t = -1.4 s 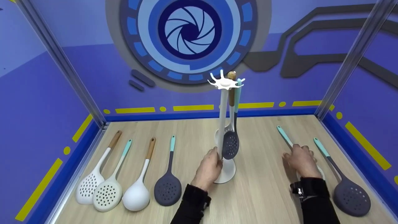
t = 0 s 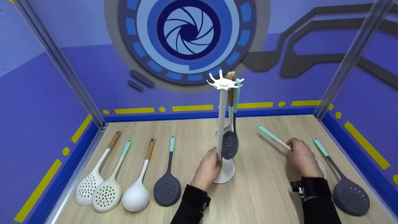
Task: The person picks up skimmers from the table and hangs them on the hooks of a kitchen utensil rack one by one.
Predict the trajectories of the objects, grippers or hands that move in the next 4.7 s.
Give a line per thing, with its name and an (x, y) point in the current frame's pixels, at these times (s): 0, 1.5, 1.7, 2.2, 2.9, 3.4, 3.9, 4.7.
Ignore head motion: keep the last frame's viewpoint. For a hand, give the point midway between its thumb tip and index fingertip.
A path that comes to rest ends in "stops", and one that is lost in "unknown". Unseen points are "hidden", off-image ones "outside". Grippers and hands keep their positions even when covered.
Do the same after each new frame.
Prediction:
white skimmer with teal handle: (292, 150) (289, 138) (288, 136) (285, 133) (283, 129) (279, 127) (275, 126) (271, 129)
right hand: (291, 149) (290, 138) (289, 137) (286, 135) (284, 131) (279, 129) (276, 130) (273, 133)

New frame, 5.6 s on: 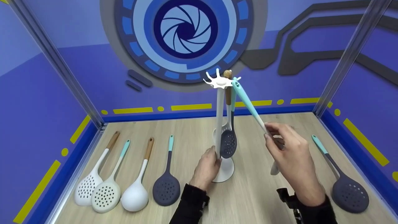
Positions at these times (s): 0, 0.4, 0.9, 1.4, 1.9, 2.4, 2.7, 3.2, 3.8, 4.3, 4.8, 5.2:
white skimmer with teal handle: (264, 128) (262, 129) (256, 129) (251, 129) (244, 128) (239, 127) (237, 127) stops
right hand: (267, 134) (264, 134) (259, 135) (253, 135) (248, 137) (241, 139) (240, 140) (241, 140) (251, 134) (272, 129) (292, 128) (304, 130)

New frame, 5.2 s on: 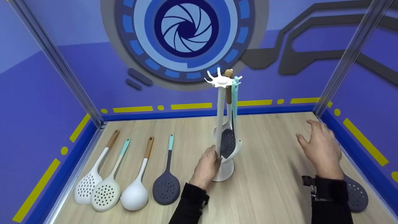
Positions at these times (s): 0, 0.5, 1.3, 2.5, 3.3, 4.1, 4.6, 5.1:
dark skimmer with teal handle: (342, 175) (342, 175) (342, 175) (338, 170) hidden (329, 148) (323, 135) (317, 127)
right hand: (304, 130) (313, 136) (318, 148) (321, 161) unknown

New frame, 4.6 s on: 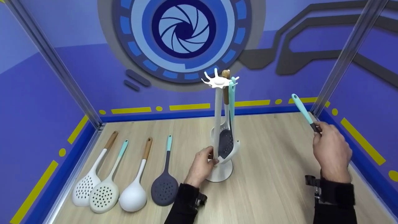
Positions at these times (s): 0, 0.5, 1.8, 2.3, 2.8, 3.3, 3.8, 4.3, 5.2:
dark skimmer with teal handle: (319, 135) (313, 127) (292, 123) (289, 122) (283, 122) (271, 122) (267, 123) (263, 124) (255, 124)
white utensil rack: (217, 124) (219, 125) (224, 123) stops
right hand: (316, 131) (312, 126) (290, 120) (286, 120) (282, 120) (270, 119) (265, 119) (262, 122) (257, 124)

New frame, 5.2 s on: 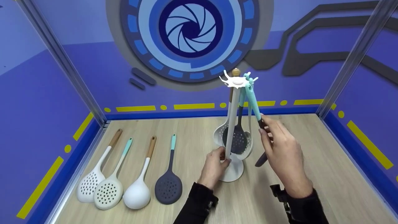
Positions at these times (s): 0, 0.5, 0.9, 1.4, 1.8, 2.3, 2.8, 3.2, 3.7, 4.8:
dark skimmer with teal handle: (261, 124) (258, 124) (256, 123) (253, 123) (250, 123) (250, 124) (252, 119) stops
left hand: (232, 159) (232, 159) (231, 160) (232, 158) (232, 159) (232, 159) (233, 160) (233, 160) (232, 159) (212, 151)
right hand: (263, 125) (260, 126) (258, 127) (256, 128) (256, 127) (256, 129) (253, 130) (248, 132) (242, 133) (235, 131)

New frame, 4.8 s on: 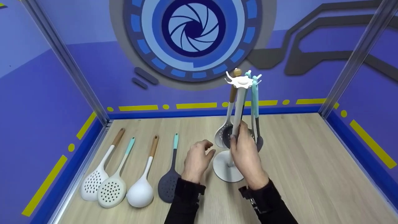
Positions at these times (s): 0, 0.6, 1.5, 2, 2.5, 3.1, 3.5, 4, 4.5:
white utensil rack: (237, 124) (236, 124) (237, 125) (237, 125) (237, 124) (244, 121) (251, 118) stops
dark skimmer with teal handle: (173, 164) (173, 164) (173, 165) (174, 164) (175, 162) (179, 149) (184, 140) (186, 133) (191, 130)
left hand: (215, 150) (195, 149) (180, 158) (177, 163) (177, 159) (182, 148) (187, 142) (190, 135) (194, 132)
right hand: (238, 130) (238, 131) (238, 131) (238, 131) (238, 130) (246, 127) (252, 125) stops

